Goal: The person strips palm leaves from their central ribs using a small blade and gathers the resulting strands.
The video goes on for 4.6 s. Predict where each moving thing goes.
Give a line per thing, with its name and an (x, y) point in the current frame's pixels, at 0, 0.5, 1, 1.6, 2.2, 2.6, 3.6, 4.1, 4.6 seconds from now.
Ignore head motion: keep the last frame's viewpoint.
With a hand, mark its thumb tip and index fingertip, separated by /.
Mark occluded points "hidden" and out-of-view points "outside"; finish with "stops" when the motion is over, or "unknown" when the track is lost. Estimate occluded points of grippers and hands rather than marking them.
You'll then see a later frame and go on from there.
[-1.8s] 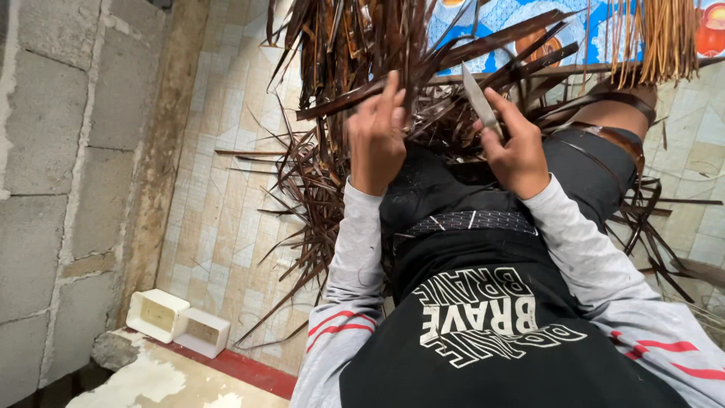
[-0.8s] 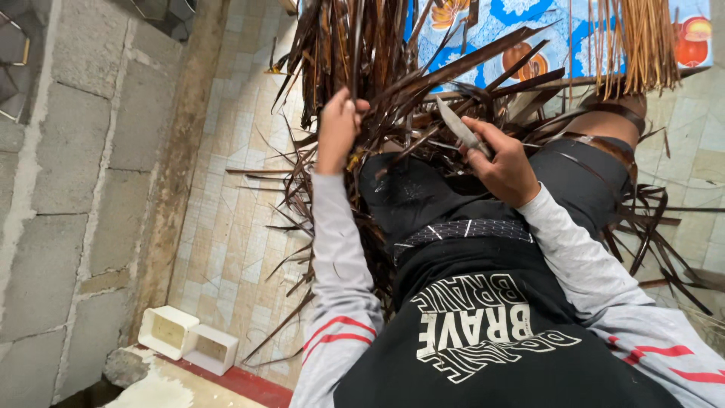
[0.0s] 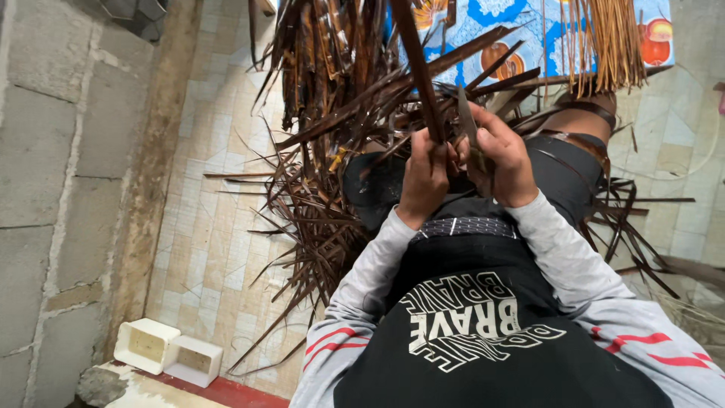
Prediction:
small knife: (470, 130) (456, 134) (445, 147) (419, 110) (418, 116) (390, 94) (422, 122) (476, 108) (465, 148)
brown palm leaf with central rib: (417, 66) (483, 70) (468, 83) (440, 86) (450, 81) (451, 75) (448, 60) (454, 113) (416, 81)
left hand: (442, 142)/(447, 139) (458, 162)/(463, 147) (395, 55)/(383, 12) (395, 93)/(377, 89) (379, 98)/(369, 91) (382, 102)/(365, 98) (362, 94)/(365, 81) (426, 189)/(416, 180) (407, 170)/(404, 160)
right hand: (481, 128)/(466, 103) (469, 143)/(460, 123) (457, 152)/(451, 162) (423, 99)/(423, 112) (422, 109)/(426, 124) (393, 83)/(400, 119) (422, 88)/(410, 120) (474, 97)/(462, 90) (475, 143)/(460, 145)

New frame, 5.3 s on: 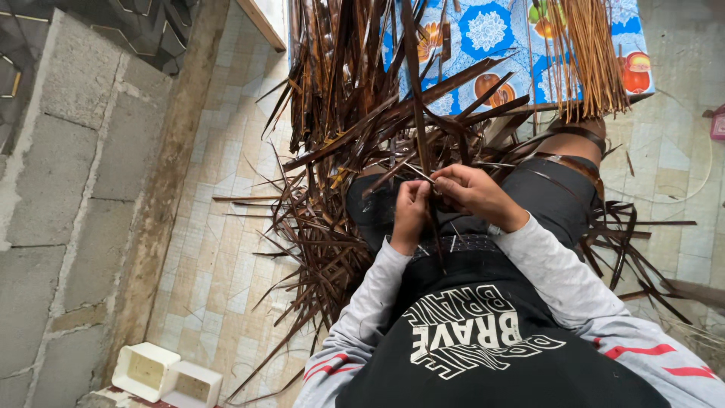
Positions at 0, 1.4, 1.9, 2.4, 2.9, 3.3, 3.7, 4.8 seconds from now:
small knife: (426, 177) (426, 176) (428, 177) (423, 176) (421, 170) (452, 114) (457, 115) (447, 116)
brown palm leaf with central rib: (416, 102) (484, 86) (492, 95) (455, 106) (448, 119) (462, 117) (472, 106) (462, 95)
left hand: (424, 181)/(424, 181) (420, 182)/(428, 176) (418, 176)/(432, 182) (413, 179)/(426, 189) (424, 182)/(430, 199) (411, 194)/(410, 198) (408, 189)/(417, 170) (423, 181)/(427, 162)
right hand: (438, 179)/(430, 177) (422, 181)/(424, 177) (425, 178)/(437, 193) (434, 184)/(443, 192) (435, 187)/(426, 170) (453, 131)/(442, 122) (446, 150)/(444, 126) (459, 131)/(452, 116)

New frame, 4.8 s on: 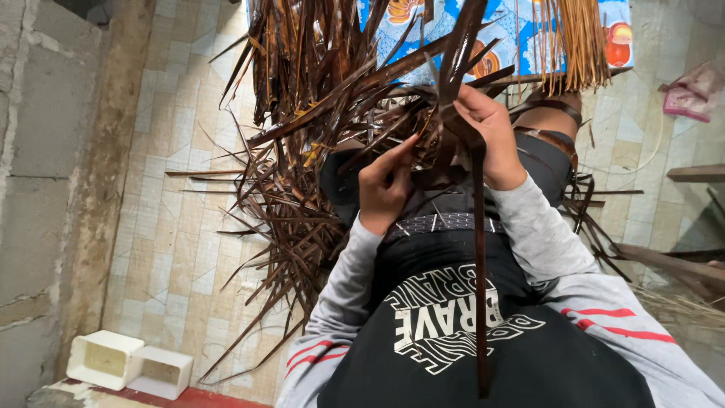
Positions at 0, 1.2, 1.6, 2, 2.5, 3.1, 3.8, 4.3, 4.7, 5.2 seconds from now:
small knife: (437, 86) (430, 117) (450, 98) (454, 131) (459, 112) (401, 117) (462, 109) (417, 104) (397, 130) (412, 105)
brown palm leaf with central rib: (455, 62) (452, 75) (425, 104) (411, 115) (423, 103) (415, 110) (438, 110) (418, 107) (414, 114) (432, 93)
left hand: (409, 159)/(414, 139) (413, 163)/(419, 144) (376, 166)/(378, 151) (365, 149)/(364, 146) (382, 149)/(384, 143) (378, 145)/(381, 138) (405, 172)/(409, 165) (395, 157)/(401, 163) (389, 156)/(393, 159) (394, 160)/(394, 153)
right hand: (450, 104)/(442, 87) (440, 136)/(446, 142) (455, 124)/(456, 76) (468, 159)/(466, 99) (456, 102)/(443, 68) (409, 131)/(391, 114) (449, 86)/(439, 60) (426, 118)/(408, 101) (412, 141)/(395, 123) (425, 124)/(412, 107)

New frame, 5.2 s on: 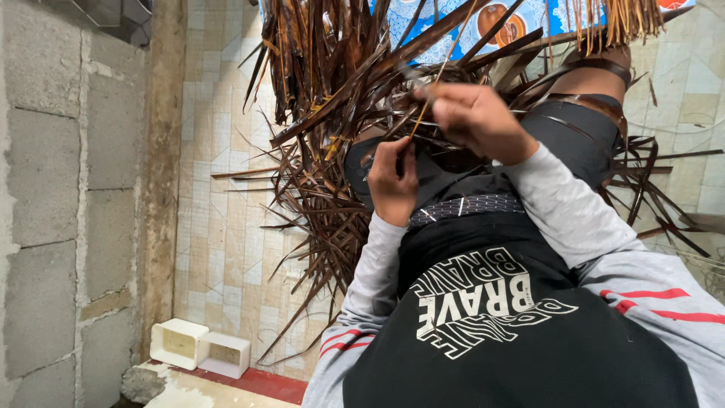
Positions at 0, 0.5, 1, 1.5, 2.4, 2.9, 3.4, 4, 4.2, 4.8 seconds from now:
small knife: (421, 86) (426, 91) (434, 89) (445, 82) (512, 69) (452, 77) (440, 85) (425, 104) (441, 91) (446, 86)
brown palm leaf with central rib: (442, 70) (449, 69) (449, 68) (450, 74) (473, 90) (463, 71) (452, 83) (441, 88) (451, 86) (449, 85)
left hand: (409, 145)/(408, 138) (410, 149)/(411, 143) (419, 138)/(423, 123) (417, 152)/(423, 140) (406, 165)/(405, 146) (431, 128)/(435, 113) (416, 144)/(423, 134) (424, 135)/(424, 121) (421, 148)/(425, 140) (424, 134)/(424, 128)
right hand: (437, 104)/(422, 88) (441, 110)/(418, 90) (441, 107)/(425, 82) (444, 101)/(428, 72) (509, 41)/(500, 33) (455, 91)/(440, 86) (444, 101)/(435, 86) (427, 116)/(440, 135) (442, 105)/(459, 133) (446, 99)/(436, 96)

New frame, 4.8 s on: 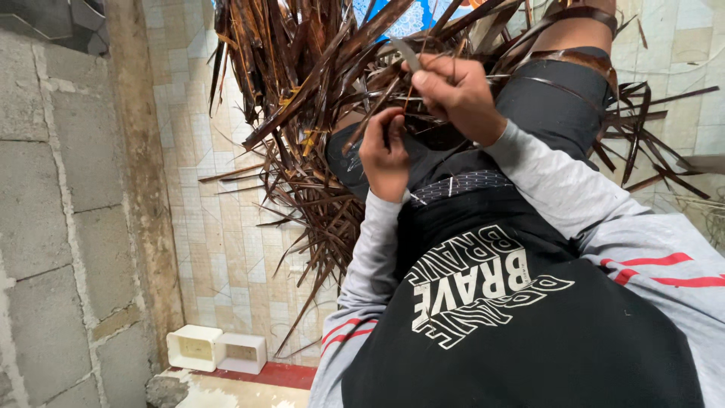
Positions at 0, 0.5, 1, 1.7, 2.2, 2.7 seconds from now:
small knife: (413, 63) (414, 63) (424, 53) (384, 105) (380, 111) (378, 118)
brown palm leaf with central rib: (417, 62) (421, 60) (421, 62) (395, 75) stops
left hand: (398, 118)/(398, 111) (409, 122)/(408, 118) (407, 122)/(406, 123) (379, 112)/(380, 104) (378, 123)/(382, 116) (380, 126)/(384, 123)
right hand: (416, 78)/(405, 76) (417, 75)/(426, 104) (425, 65)/(410, 55) (393, 120)/(382, 91) (393, 125)/(380, 103) (384, 134)/(372, 109)

